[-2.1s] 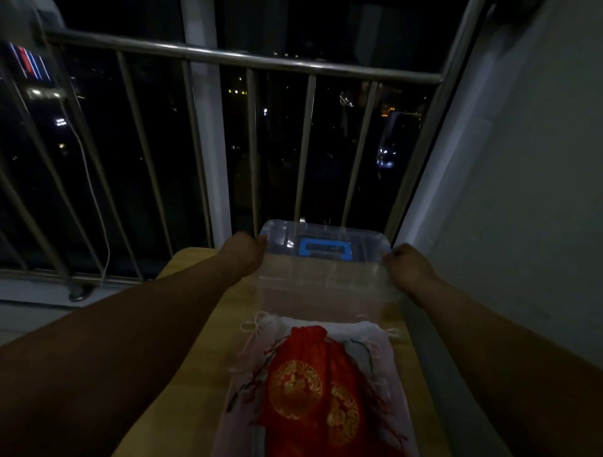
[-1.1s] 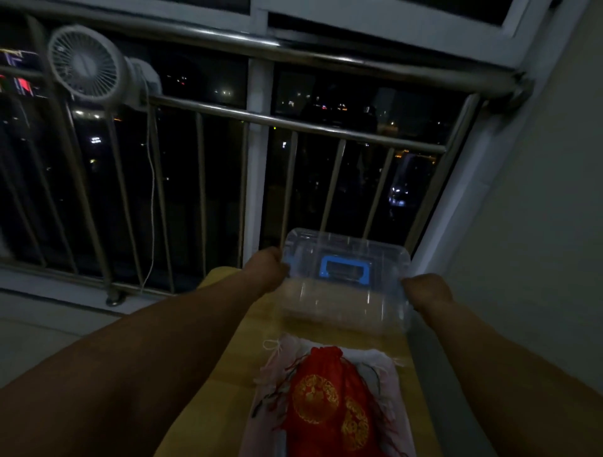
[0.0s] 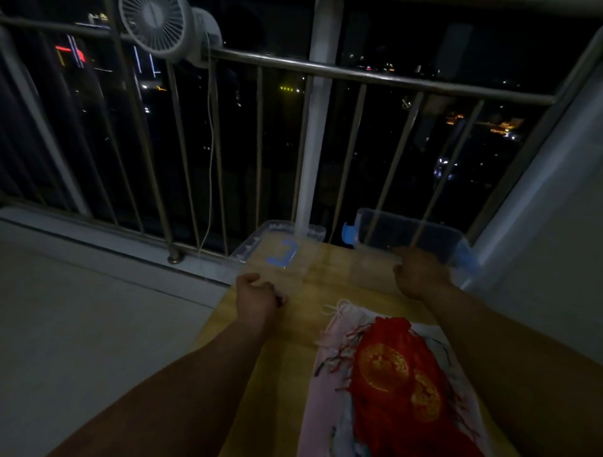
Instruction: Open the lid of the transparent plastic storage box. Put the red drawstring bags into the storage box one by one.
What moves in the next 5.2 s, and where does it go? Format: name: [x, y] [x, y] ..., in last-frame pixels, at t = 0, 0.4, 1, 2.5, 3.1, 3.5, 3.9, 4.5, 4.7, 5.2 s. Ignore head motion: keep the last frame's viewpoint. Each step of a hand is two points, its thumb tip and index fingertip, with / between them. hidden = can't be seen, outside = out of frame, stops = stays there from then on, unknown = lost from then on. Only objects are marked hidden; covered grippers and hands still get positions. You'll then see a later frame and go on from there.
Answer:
clear plastic lid with blue handle: [278, 254] [298, 266] stops
clear storage box with blue latches: [407, 256] [406, 268] [421, 290] [420, 297] [422, 280] [333, 276] [245, 378] [252, 366] [256, 356] [252, 359]
left hand: [271, 292]/[260, 279] [297, 298]/[298, 296] [357, 315]/[347, 297] [361, 315]/[345, 295] [370, 268]/[360, 263] [253, 275]/[248, 278] [158, 441]/[157, 454] outside outside outside
right hand: [397, 266]/[394, 251] [404, 276]/[398, 274] [418, 290]/[420, 275] [489, 344]/[504, 340] [494, 307]/[491, 313] [424, 280]/[424, 290] [335, 356]/[333, 359] [294, 396]/[292, 396] [307, 388]/[303, 389] [456, 448]/outside

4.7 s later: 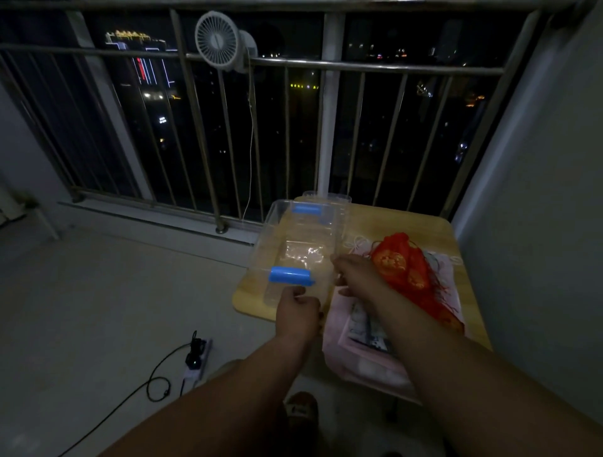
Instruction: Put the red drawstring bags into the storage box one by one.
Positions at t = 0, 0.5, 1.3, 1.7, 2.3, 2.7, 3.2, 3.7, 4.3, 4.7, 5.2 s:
small red drawstring bag with gold emblem: [391, 258] [391, 258] [391, 258] [391, 258] [411, 250] [408, 286] [396, 294] [399, 297] [411, 295] [403, 298] [404, 292]
left hand: [314, 304]/[310, 293] [377, 300]/[377, 311] [395, 271]/[377, 255] [388, 250]/[373, 243] [400, 236]/[398, 241] [407, 264]/[410, 253] [383, 265]/[393, 269] [369, 257]/[387, 264] [413, 263]/[426, 265] [401, 253]/[412, 259] [385, 254]/[397, 258]
right hand: [332, 254]/[330, 261] [421, 281]/[413, 288] [423, 280]/[430, 267] [430, 257]/[436, 259] [422, 253]/[414, 246] [413, 258]/[407, 260] [418, 261]/[407, 260] [443, 273]/[439, 275] [410, 247]/[403, 246] [406, 268]/[401, 264] [416, 262]/[410, 265]

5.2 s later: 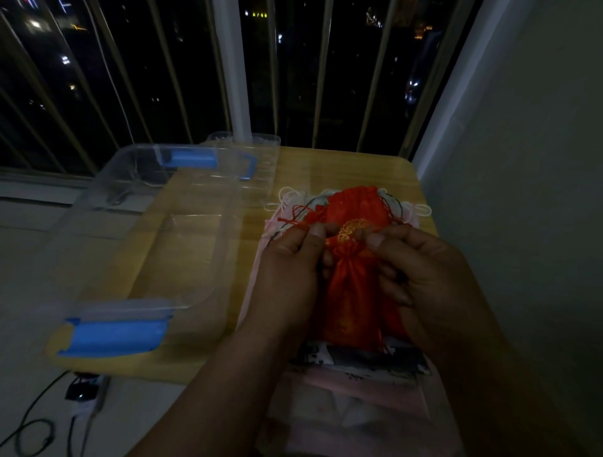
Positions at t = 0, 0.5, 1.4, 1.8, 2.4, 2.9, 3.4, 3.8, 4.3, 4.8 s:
small red drawstring bag with gold emblem: [352, 297] [350, 316] [327, 326] [356, 351] [346, 333] [334, 357] [341, 340] [370, 346] [361, 315] [342, 249]
left hand: [318, 229]/[339, 233] [352, 221]/[348, 246] [319, 276]/[318, 297] [372, 310]/[375, 326] [369, 291]/[362, 291] [339, 295]/[328, 297] [348, 272]/[352, 286] [371, 289]/[370, 295] [338, 263]/[332, 285] [350, 262]/[358, 253]
right hand: [370, 240]/[360, 245] [375, 254]/[373, 261] [347, 269]/[346, 282] [384, 299]/[384, 314] [381, 277]/[381, 290] [339, 278]/[340, 303] [347, 266]/[350, 278] [378, 268]/[371, 269] [385, 245]/[380, 244] [369, 203]/[356, 207]

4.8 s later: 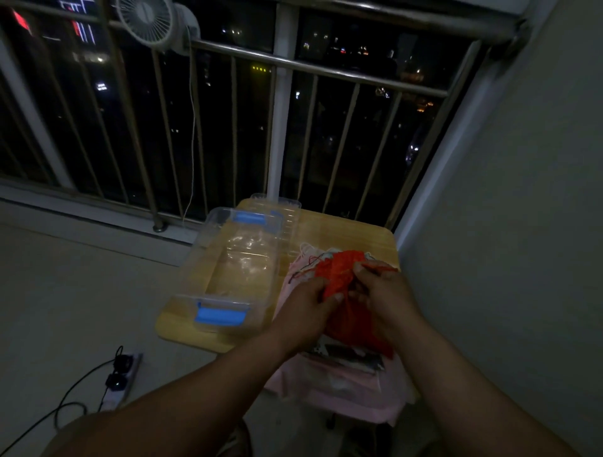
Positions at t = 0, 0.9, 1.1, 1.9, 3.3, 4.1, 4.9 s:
small red drawstring bag with gold emblem: [339, 287] [239, 287] stops
red drawstring bag with gold emblem: [348, 276] [347, 278] [350, 280] [352, 284] [366, 319] [355, 323] [351, 335]
left hand: [344, 291]/[348, 288] [323, 250]/[320, 240] [334, 266]/[339, 276] [346, 276]/[352, 272] [355, 275]/[359, 288] [357, 277]/[356, 296] [354, 294]/[362, 309]
right hand: [356, 265]/[349, 266] [366, 264]/[360, 267] [369, 280]/[364, 281] [372, 282]/[369, 283] [391, 284]/[380, 286] [385, 291]/[375, 297] [367, 315]/[363, 311]

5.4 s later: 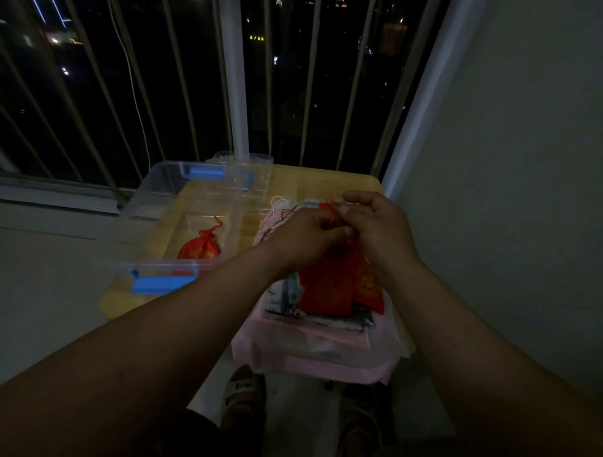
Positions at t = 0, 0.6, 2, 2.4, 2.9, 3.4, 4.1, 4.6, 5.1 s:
red drawstring bag with gold emblem: [330, 278] [332, 280] [323, 289] [303, 298] [325, 301] [319, 309] [320, 308] [338, 311] [342, 310]
left hand: [348, 227]/[355, 230] [343, 221]/[344, 235] [336, 208]/[346, 216] [336, 214]/[351, 224] [315, 243]/[314, 252] [322, 244]/[322, 261] [325, 254]/[322, 256] [323, 251]/[320, 254] [323, 251]/[327, 253]
right hand: [341, 206]/[343, 197] [343, 234]/[337, 247] [335, 230]/[327, 233] [330, 238]/[320, 238] [326, 240]/[325, 248] [334, 250]/[330, 255] [333, 247]/[330, 252] [328, 246]/[325, 251] [326, 246]/[323, 249]

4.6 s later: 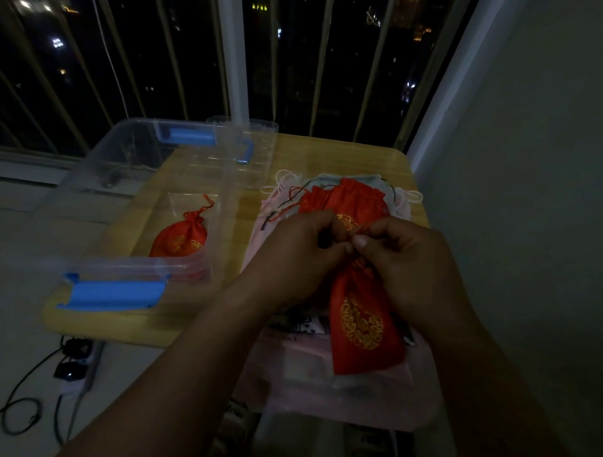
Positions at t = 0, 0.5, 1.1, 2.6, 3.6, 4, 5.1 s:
red drawstring bag with gold emblem: [363, 320] [369, 319] [392, 315] [143, 231] stops
red drawstring bag with gold emblem: [356, 208] [356, 208] [356, 208] [310, 227] [349, 230] [335, 271] [364, 254]
left hand: [349, 245]/[345, 248] [349, 244]/[355, 247] [342, 251]/[336, 257] [184, 116]/[162, 71] [338, 148]/[351, 179] [330, 135]/[361, 157] [374, 173]/[371, 199]
right hand: [357, 237]/[354, 245] [354, 237]/[351, 242] [354, 236]/[353, 247] [285, 187]/[274, 201] [377, 184]/[375, 185] [388, 205]/[363, 215] [391, 218]/[378, 220]

